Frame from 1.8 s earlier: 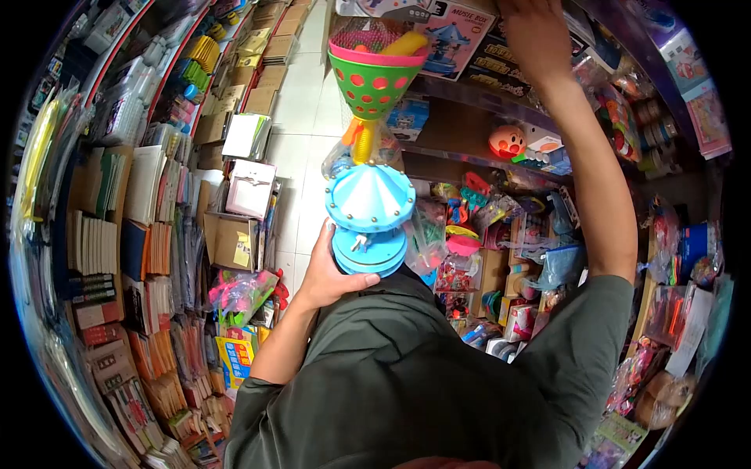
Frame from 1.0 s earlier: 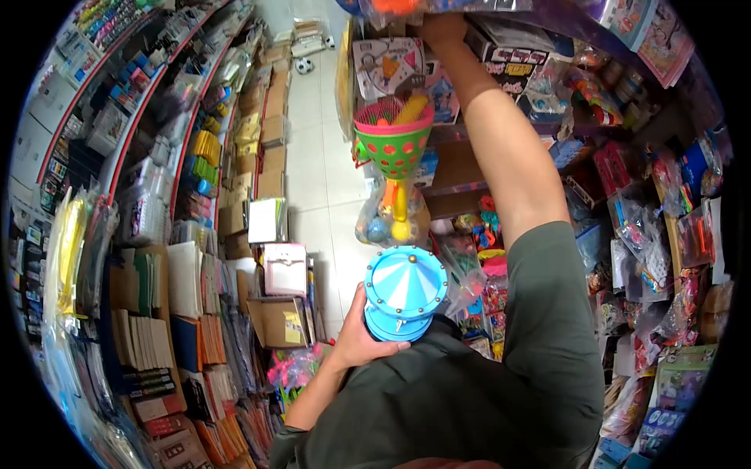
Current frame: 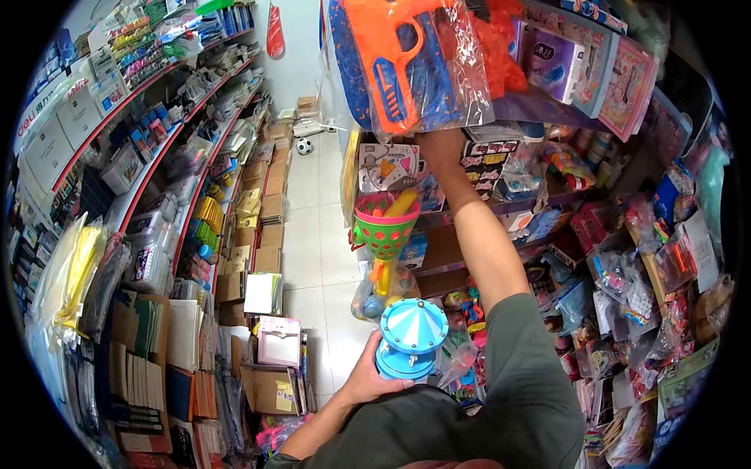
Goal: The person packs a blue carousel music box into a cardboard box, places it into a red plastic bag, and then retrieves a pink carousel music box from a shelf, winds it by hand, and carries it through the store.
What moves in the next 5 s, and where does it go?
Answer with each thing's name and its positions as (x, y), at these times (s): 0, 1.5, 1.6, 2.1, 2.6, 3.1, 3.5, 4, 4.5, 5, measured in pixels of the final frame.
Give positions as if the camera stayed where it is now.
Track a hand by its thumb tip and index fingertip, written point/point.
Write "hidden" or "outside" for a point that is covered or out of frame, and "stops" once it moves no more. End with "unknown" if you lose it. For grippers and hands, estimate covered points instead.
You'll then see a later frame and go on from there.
blue carousel music box: (411, 339) (398, 319) (397, 311) (410, 299) (408, 297) (420, 286) (442, 265) (444, 241) (443, 273) (433, 330)
cream and pink music box carton: (428, 188) (428, 188) (428, 188) (428, 188) (432, 172) (436, 182) (435, 189) (442, 179) (456, 188) (483, 249)
left hand: (413, 383)/(392, 328) (400, 361)/(374, 303) (399, 351)/(372, 292) (419, 338)/(395, 287) (420, 340)/(393, 289) (424, 321)/(403, 280) (436, 301)/(417, 252) (449, 276)/(426, 236) (446, 297)/(427, 252) (430, 363)/(419, 322)
right hand: (413, 127)/(425, 111) (414, 139)/(452, 117) (415, 138)/(452, 116) (442, 183)/(442, 160) (420, 183)/(439, 156) (444, 172)/(442, 161) (442, 183)/(435, 163) (452, 184)/(446, 167) (442, 219)/(473, 191) (488, 257)/(507, 244)

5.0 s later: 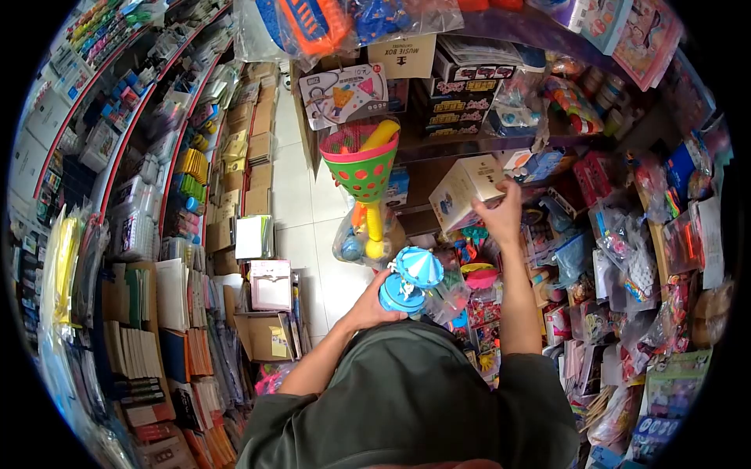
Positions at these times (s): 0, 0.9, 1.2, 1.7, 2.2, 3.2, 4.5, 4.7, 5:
blue carousel music box: (410, 281) (380, 281) (381, 279) (344, 296) (348, 294) (378, 257) (496, 232) (481, 237) (486, 237)
cream and pink music box carton: (467, 192) hidden hidden hidden (437, 184) stops
cream and pink music box carton: (401, 57) (401, 57) (402, 51) (400, 54) (425, 67) (458, 164) (513, 294) stops
left hand: (405, 319)/(395, 271) (389, 325)/(366, 271) (387, 327)/(366, 266) (352, 340)/(333, 285) (354, 338)/(338, 282) (384, 310)/(371, 252) (499, 258)/(478, 229) (487, 260)/(465, 237) (489, 268)/(473, 240)
right hand: (474, 201)/(498, 187) (426, 127)/(441, 114) (394, 64)/(423, 59) (373, 54)/(429, 39) (388, 75)/(438, 76) (485, 226)/(514, 204) (542, 263)/(535, 277) (550, 284)/(535, 280) (536, 318)/(536, 261)

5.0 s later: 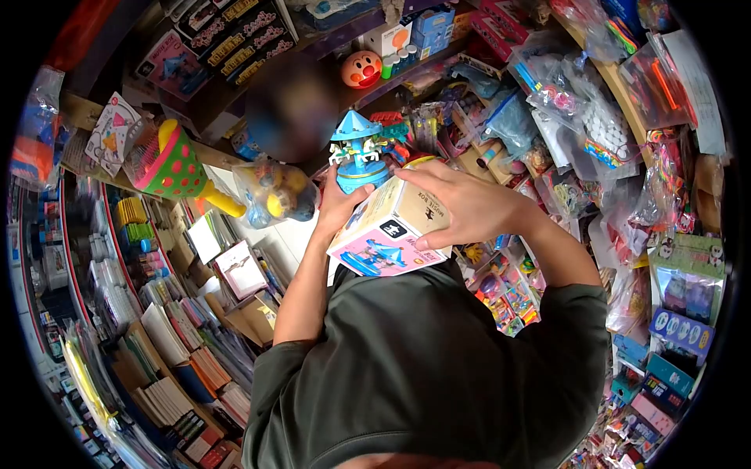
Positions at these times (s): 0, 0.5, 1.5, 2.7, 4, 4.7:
blue carousel music box: (359, 151) (358, 150) (356, 159) (336, 168) (304, 236) (339, 205)
cream and pink music box carton: (388, 229) (373, 238) (346, 278) (366, 268) (406, 157) (328, 261)
left hand: (373, 187)/(350, 160) (366, 189)/(349, 155) (362, 211)/(347, 160) (358, 216)/(342, 144) (320, 185)/(350, 174) (323, 200)/(342, 183)
right hand: (426, 249)/(407, 167) (458, 160)/(425, 132) (352, 273)/(353, 232) (309, 160)/(312, 66) (343, 170)/(321, 155) (396, 131)/(339, 146)

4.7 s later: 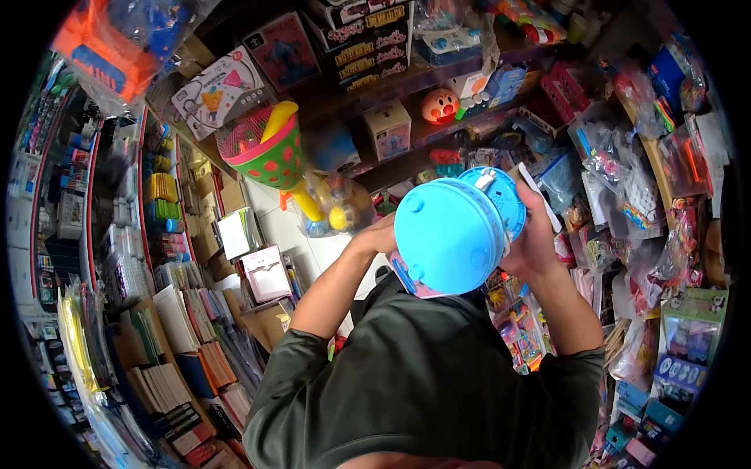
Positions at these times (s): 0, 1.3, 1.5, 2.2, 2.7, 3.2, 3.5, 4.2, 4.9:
blue carousel music box: (460, 230) (484, 239) (474, 238) (457, 221) (447, 226) (437, 217) (437, 222) (430, 220) (428, 222)
cream and pink music box carton: (417, 279) (442, 267) (440, 269) (432, 253) (428, 253) (428, 247) (428, 246) (427, 251) (425, 256)
left hand: (428, 223)/(438, 211) (445, 231)/(456, 188) (446, 242)/(454, 190) (419, 211)/(435, 170) (408, 212)/(431, 174) (417, 228)/(429, 165) (416, 224)/(438, 173) (411, 201)/(431, 174) (408, 199)/(427, 181)
right hand: (520, 178)/(470, 179) (483, 261)/(517, 213) (473, 247)/(499, 204) (467, 224)/(485, 195) (469, 246)/(472, 208) (465, 240)/(473, 207) (462, 254)/(477, 226) (464, 246)/(462, 221) (473, 242)/(468, 236)

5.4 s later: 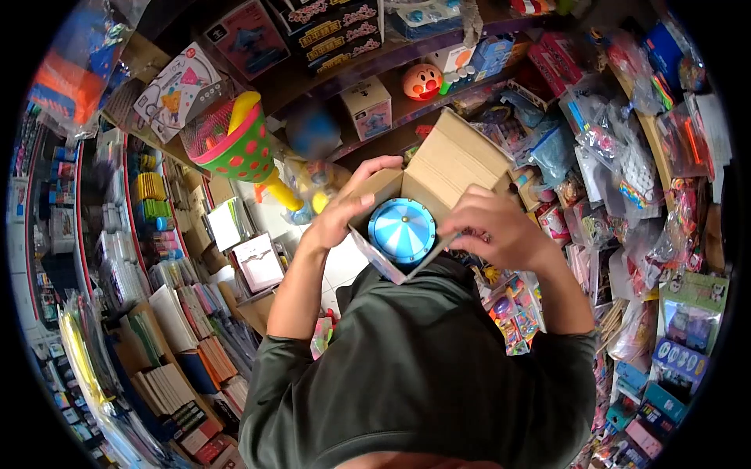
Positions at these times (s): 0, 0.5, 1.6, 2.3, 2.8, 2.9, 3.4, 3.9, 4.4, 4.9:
cream and pink music box carton: (404, 238) (406, 242) (414, 227) (414, 184) (366, 117) (361, 111) (328, 113) (323, 115) (377, 124) (407, 135)
left hand: (373, 198)/(398, 162) (350, 210)/(392, 181) (373, 206)/(389, 159) (417, 235)/(407, 165) (351, 211)/(291, 158) (338, 206)/(299, 163) (258, 145)/(252, 116) (260, 117)/(248, 110) (227, 31)/(211, 32) (218, 39)/(205, 34)
right hand: (459, 243)/(448, 232) (444, 211)/(442, 203) (428, 225)/(419, 201) (452, 221)/(453, 177) (427, 154)/(430, 114) (422, 150)/(427, 112) (396, 136)/(395, 108) (387, 140)/(384, 115) (443, 165)/(458, 134) (466, 168)/(483, 142)

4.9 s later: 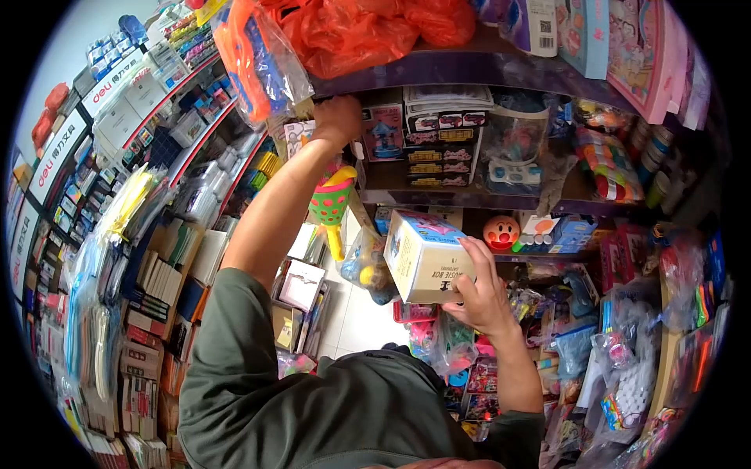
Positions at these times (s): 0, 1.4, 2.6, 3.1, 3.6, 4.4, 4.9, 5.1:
cream and pink music box carton: (427, 256) (377, 184) (370, 140) (369, 146) stops
folding cream and blue carton with pink carousel picture: hidden (284, 243) (315, 293) (394, 273) (475, 304) (457, 303) (431, 317) (423, 316)
left hand: (354, 122)/(350, 111) (260, 305)/(260, 284) (268, 311)/(271, 303) (328, 290)/(335, 267) (449, 346)/(441, 270) (446, 285)/(464, 301) (399, 372)/(422, 292) (384, 371)/(412, 301)
right hand: (449, 300)/(462, 285) (391, 213)/(388, 190) (367, 146)/(365, 122) (437, 311)/(435, 292) (471, 339)/(505, 325) (468, 351)/(493, 314) (481, 320)/(486, 298) (471, 310)/(473, 301)

